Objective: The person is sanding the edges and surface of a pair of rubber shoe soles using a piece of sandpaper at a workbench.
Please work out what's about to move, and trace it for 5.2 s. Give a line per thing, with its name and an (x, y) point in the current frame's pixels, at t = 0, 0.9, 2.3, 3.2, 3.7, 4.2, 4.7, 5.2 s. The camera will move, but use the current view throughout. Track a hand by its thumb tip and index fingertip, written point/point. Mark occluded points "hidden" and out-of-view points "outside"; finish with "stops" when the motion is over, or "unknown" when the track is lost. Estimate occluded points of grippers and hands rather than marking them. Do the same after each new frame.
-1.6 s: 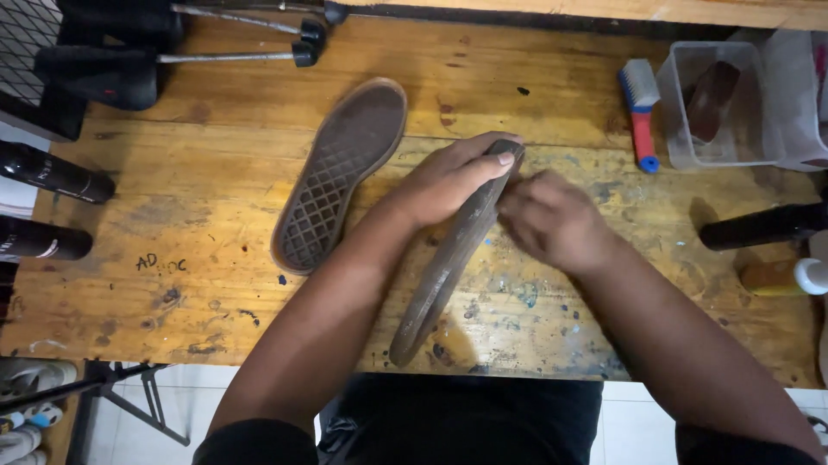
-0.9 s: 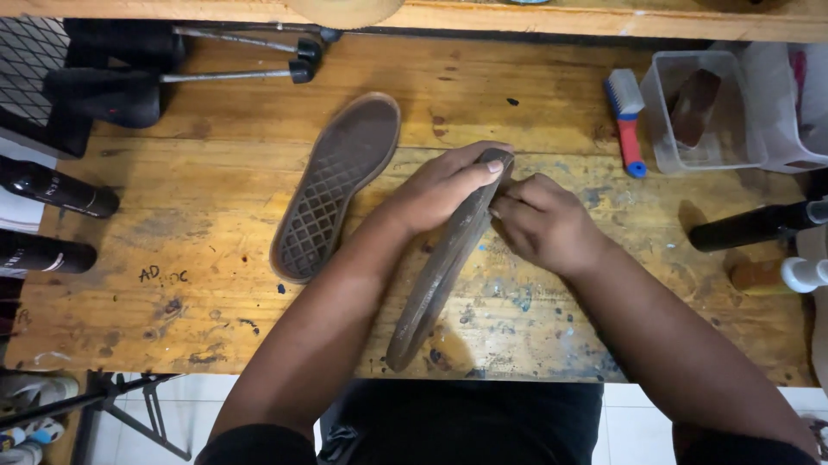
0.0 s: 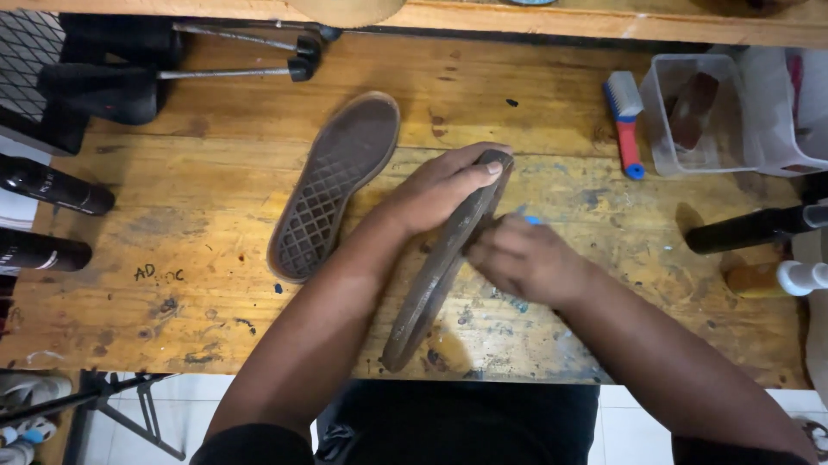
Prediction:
small piece of sandpaper: (468, 251) (487, 220) (488, 213) (482, 220) (483, 220) (476, 234) (492, 206) (470, 242)
right hand: (480, 265)/(470, 258) (495, 221)/(496, 250) (489, 225)/(482, 216) (488, 236)/(481, 230) (484, 235)/(479, 229) (481, 251)/(474, 251) (493, 218)/(487, 209) (477, 260)/(461, 255)

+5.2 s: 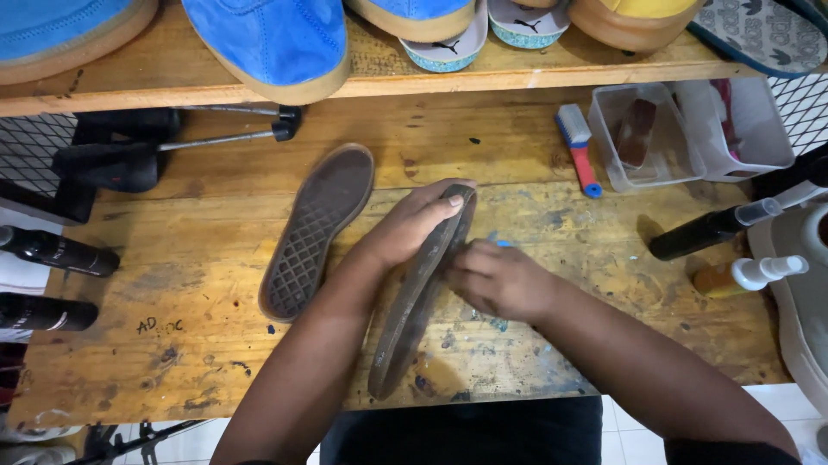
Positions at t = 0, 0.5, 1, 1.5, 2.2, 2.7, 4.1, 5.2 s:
small piece of sandpaper: (448, 269) (464, 233) (450, 264) (463, 231) (464, 235) (458, 251) (452, 259) (448, 268)
right hand: (456, 285)/(441, 282) (466, 244)/(462, 239) (455, 282)/(448, 277) (464, 243)/(459, 237) (468, 249)/(459, 240) (460, 274)/(461, 268) (459, 277)/(451, 272) (450, 285)/(444, 277)

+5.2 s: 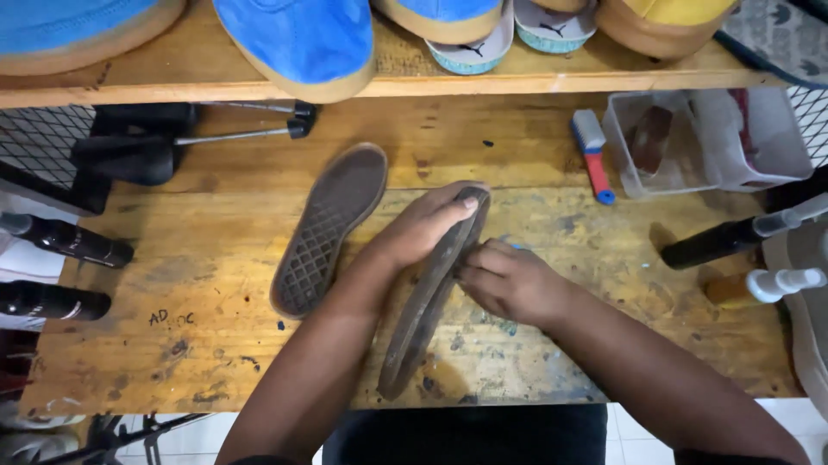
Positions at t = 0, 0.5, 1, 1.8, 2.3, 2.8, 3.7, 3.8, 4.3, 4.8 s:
small piece of sandpaper: (459, 267) (477, 232) (458, 270) (479, 227) (457, 271) (479, 231) (459, 265) (476, 239) (461, 261) (475, 233)
right hand: (461, 285)/(454, 277) (476, 246)/(470, 237) (465, 287)/(455, 281) (477, 244)/(474, 235) (463, 286)/(457, 278) (480, 245)/(474, 234) (468, 284)/(459, 280) (483, 251)/(478, 244) (466, 278)/(460, 274) (479, 249)/(473, 239)

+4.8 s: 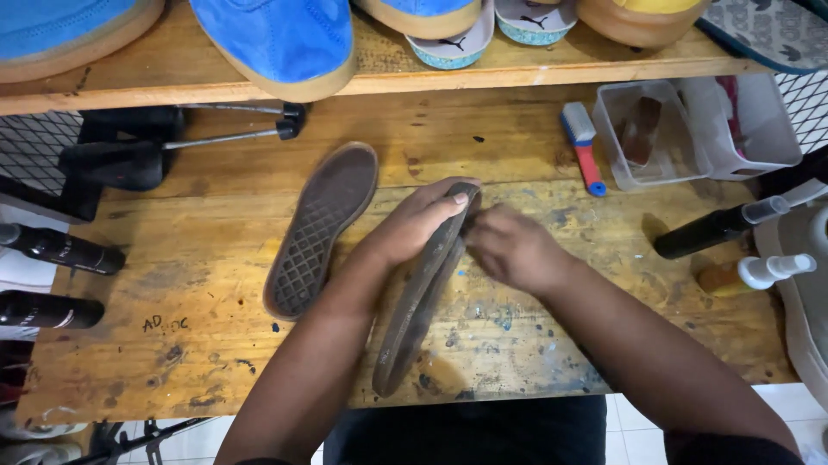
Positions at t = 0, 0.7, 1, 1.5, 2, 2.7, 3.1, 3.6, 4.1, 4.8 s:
small piece of sandpaper: (467, 232) (467, 227) (465, 232) (458, 252) (463, 242) (470, 226) (466, 235) (446, 272) (463, 268) hidden
right hand: (471, 248)/(465, 239) (466, 238)/(464, 232) (469, 244)/(463, 242) (465, 271)/(456, 266) (464, 260)/(464, 253) (473, 238)/(466, 231) (474, 251)/(467, 242) (449, 292)/(442, 290) (471, 280)/(463, 276) (487, 259)/(465, 234)

